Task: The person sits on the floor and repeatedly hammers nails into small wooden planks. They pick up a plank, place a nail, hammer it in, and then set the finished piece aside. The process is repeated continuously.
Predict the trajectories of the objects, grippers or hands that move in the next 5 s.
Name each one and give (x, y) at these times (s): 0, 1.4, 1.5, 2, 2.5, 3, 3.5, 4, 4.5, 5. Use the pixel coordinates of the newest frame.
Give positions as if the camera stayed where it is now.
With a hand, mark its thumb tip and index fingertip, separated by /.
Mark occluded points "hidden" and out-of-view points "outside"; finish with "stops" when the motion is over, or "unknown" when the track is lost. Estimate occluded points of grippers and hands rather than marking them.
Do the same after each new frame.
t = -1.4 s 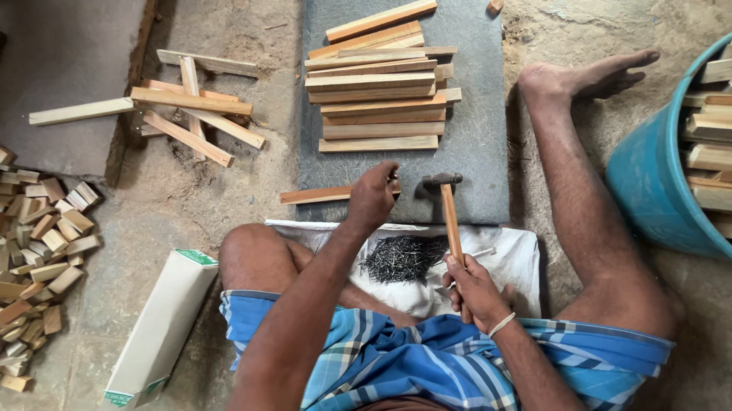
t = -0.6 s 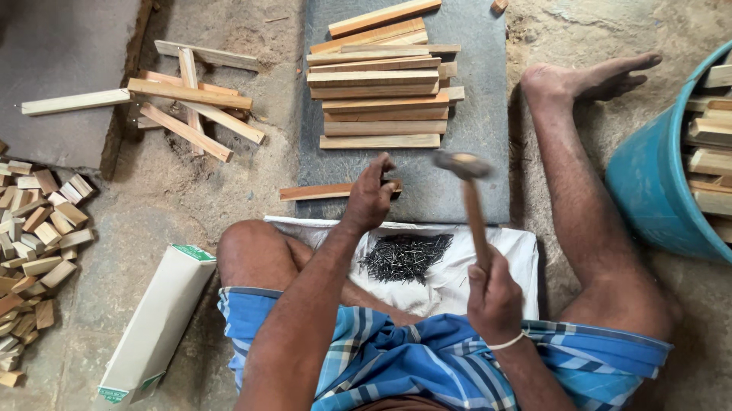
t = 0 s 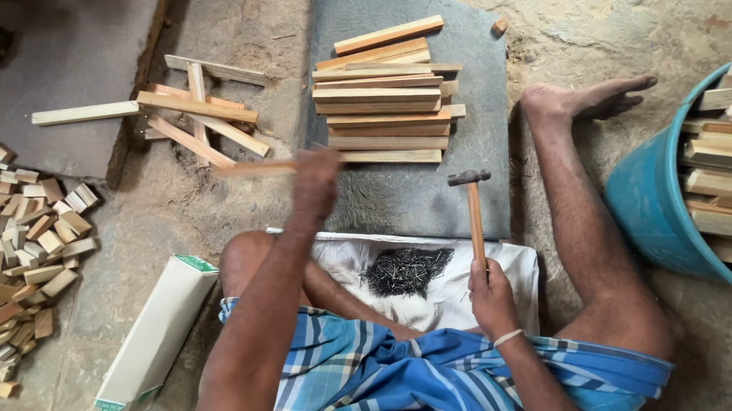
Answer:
hammer with wooden handle: (476, 223) (474, 238) (474, 239) (474, 238) (446, 240) (462, 244) (456, 231) (483, 227) (463, 231) (466, 232)
reddish-brown wooden plank: (278, 168) (200, 130) stops
tan wooden plank: (387, 156) (367, 198) (367, 200) (351, 205) (351, 205) (351, 205) (344, 203) (342, 202) (342, 205) (360, 203)
left hand: (330, 166)/(341, 159) (359, 206)/(367, 195) (366, 205)/(370, 194) (390, 259)/(401, 256) (393, 256)/(401, 248) (382, 208)/(386, 202) (400, 201)/(399, 183) (390, 200)/(394, 173) (402, 199)/(413, 187) (318, 199)/(300, 190)
right hand: (474, 261)/(467, 267) (470, 273)/(467, 284) (471, 273)/(466, 283) (470, 272)/(467, 283) (448, 280)/(447, 288) (457, 279)/(453, 284) (460, 277)/(468, 269) (481, 286)/(490, 268) (463, 278)/(471, 277) (464, 270)/(462, 282)

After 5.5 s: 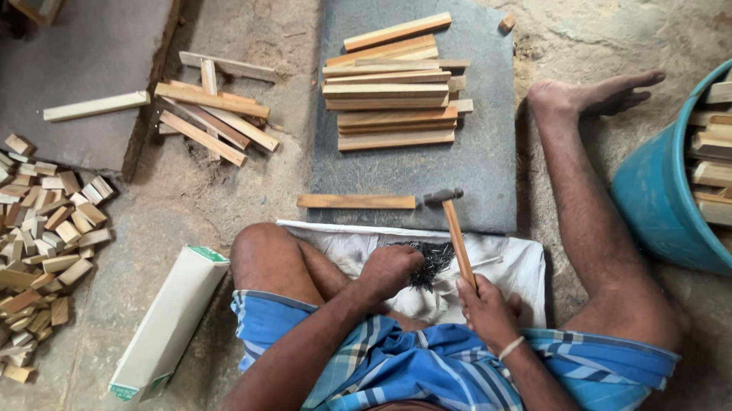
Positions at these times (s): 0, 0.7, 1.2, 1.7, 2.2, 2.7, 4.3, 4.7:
hammer with wooden handle: (456, 240) (458, 241) (453, 227) (520, 261) (488, 229) (488, 227) hidden (469, 260)
tan wooden plank: (357, 202) (350, 204) (346, 202) (350, 203) (293, 158) (206, 104) stops
pale pinkish wooden plank: (396, 139) (396, 139) (396, 139) (396, 139) (396, 139) (420, 148) (347, 233) (347, 233)
left hand: (406, 272)/(414, 265) (401, 193)/(403, 180) (406, 199)/(402, 180) (393, 198)/(389, 166) (340, 160)/(348, 147) (378, 181)/(368, 172) (405, 269)/(409, 266) (401, 272)/(407, 270)
right hand: (459, 280)/(459, 293) (457, 278)/(452, 283) (460, 273)/(472, 262) (482, 280)/(490, 272) (483, 271)/(486, 278) (478, 268)/(478, 281) unknown

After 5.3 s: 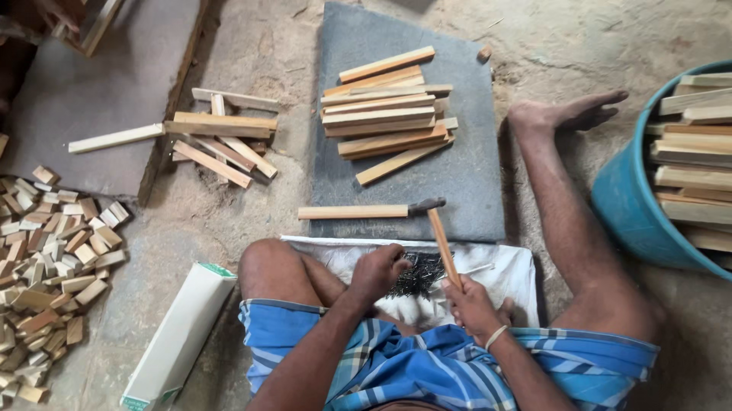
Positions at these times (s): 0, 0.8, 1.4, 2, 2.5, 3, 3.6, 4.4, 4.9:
hammer with wooden handle: (443, 245) (458, 243) (468, 230) (462, 246) (461, 243) (443, 248) (452, 247) (440, 240) (435, 233)
pale pinkish wooden plank: (353, 212) (346, 213) (347, 214) (347, 211) (362, 216) (343, 217) stops
left hand: (403, 266)/(400, 256) (397, 209)/(401, 197) (394, 210)/(395, 190) (396, 197)/(401, 189) (329, 213)/(313, 201) (403, 278)/(403, 276) (373, 218)/(379, 209) (396, 214)/(392, 196) (384, 215)/(386, 189)
right hand: (443, 288)/(444, 295) (454, 274)/(454, 288) (472, 286)/(482, 275) (462, 281)/(465, 290) (462, 281)/(461, 296) (445, 284)/(447, 298) (448, 281)/(447, 291) (449, 278)/(461, 273) (449, 276)/(462, 280)

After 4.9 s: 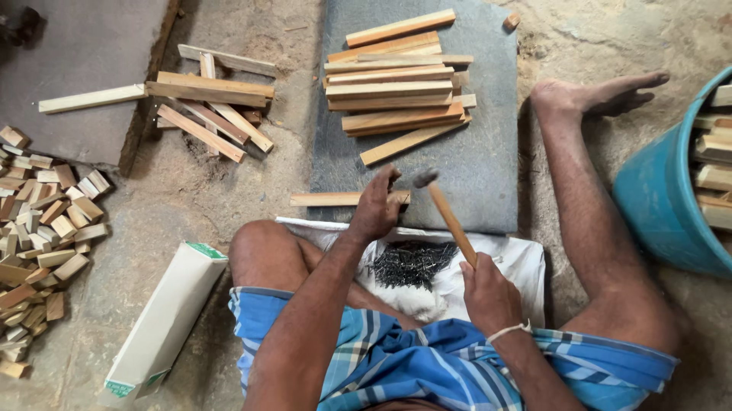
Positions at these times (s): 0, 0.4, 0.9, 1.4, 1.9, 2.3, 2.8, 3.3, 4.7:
hammer with wooden handle: (452, 223) (489, 231) (487, 231) (486, 231) (468, 239) (454, 233) (464, 236) (462, 225) (476, 228)
pale pinkish wooden plank: (349, 199) (236, 133) (209, 108) stops
yellowish wooden plank: (413, 139) (413, 139) (425, 172) (378, 190) (360, 191) (360, 191) (360, 191) (355, 185) (364, 199)
left hand: (396, 200)/(400, 172) (335, 156)/(338, 146) (368, 187)/(374, 189) (357, 191)/(360, 182) (405, 262)/(411, 250) (419, 267)/(415, 262) (396, 202)/(398, 187) (412, 195)/(409, 177) (324, 185)/(300, 176)
right hand: (465, 270)/(478, 274) (487, 268)/(476, 278) (483, 267)/(473, 278) (482, 265)/(472, 276) (467, 278)/(466, 294) (455, 272)/(457, 286) (463, 271)/(455, 279) (464, 271)/(473, 268) (473, 268)/(471, 281)

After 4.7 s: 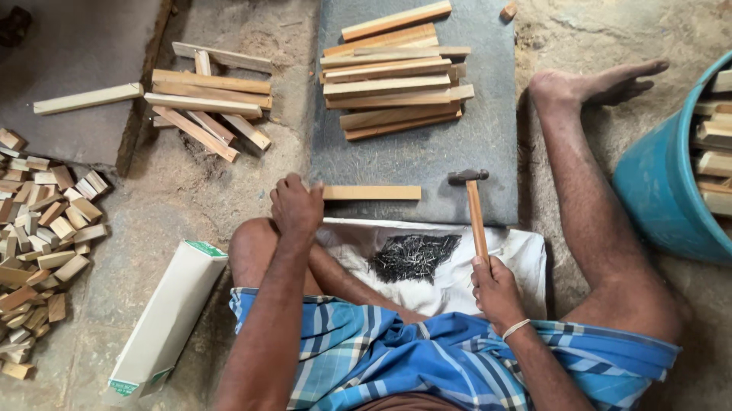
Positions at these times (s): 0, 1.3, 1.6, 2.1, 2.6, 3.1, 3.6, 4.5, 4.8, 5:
hammer with wooden handle: (477, 220) (464, 228) (465, 226) (446, 226) (447, 230) (487, 219) (483, 218) (450, 230) (460, 229) (460, 228)
yellowish wooden plank: (364, 193) (353, 195) (353, 192) (351, 193) (352, 196) (219, 114) (202, 107) stops
orange-grained wooden plank: (399, 115) (399, 115) (399, 115) (399, 115) (399, 115) (399, 115) (416, 136) (351, 189) stops
left hand: (323, 180)/(299, 172) (397, 196)/(402, 184) (404, 189)/(409, 172) (403, 189)/(406, 175) (392, 191)/(395, 170) (324, 143)/(332, 128) (378, 161)/(381, 167) (421, 271)/(426, 267) (420, 265)/(420, 254) (418, 245)/(417, 233)
right hand: (474, 260)/(472, 274) (459, 263)/(456, 273) (460, 263)/(459, 274) (461, 271)/(475, 268) (466, 273)/(476, 268) (481, 263)/(477, 274) (475, 260)/(473, 273) (454, 273)/(454, 286) (456, 270)/(457, 279) (456, 269)/(457, 279)

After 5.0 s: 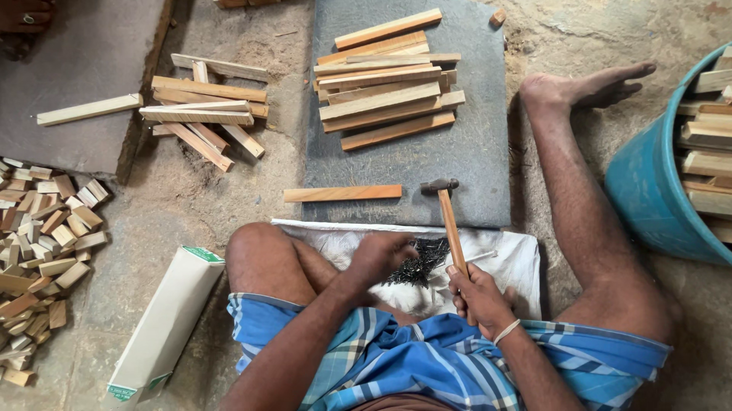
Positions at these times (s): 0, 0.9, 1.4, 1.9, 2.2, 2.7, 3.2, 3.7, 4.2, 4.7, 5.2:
hammer with wooden handle: (452, 231) (451, 217) (483, 223) (457, 223) (467, 225) (441, 233) (454, 230) (454, 233) (454, 233) (450, 221) (470, 218)
orange-grained wooden plank: (343, 193) (340, 193) (341, 193) (339, 190) (358, 182) (344, 196) stops
left hand: (411, 248)/(410, 236) (396, 187)/(396, 174) (387, 187)/(388, 165) (395, 177)/(398, 169) (311, 160)/(299, 160) (410, 267)/(411, 262) (403, 267)/(409, 262) (412, 255)/(406, 253) (385, 199)/(388, 191) (399, 194)/(393, 177) (392, 195)/(390, 169)
right hand: (449, 271)/(450, 281) (458, 267)/(466, 266) (475, 275)/(484, 264) (457, 268)/(463, 271) (462, 266)/(463, 278) (443, 275)/(445, 287) (449, 270)/(451, 281) (448, 269)/(448, 279) (448, 267)/(447, 276) (455, 268)/(464, 264) (471, 275)/(483, 261)

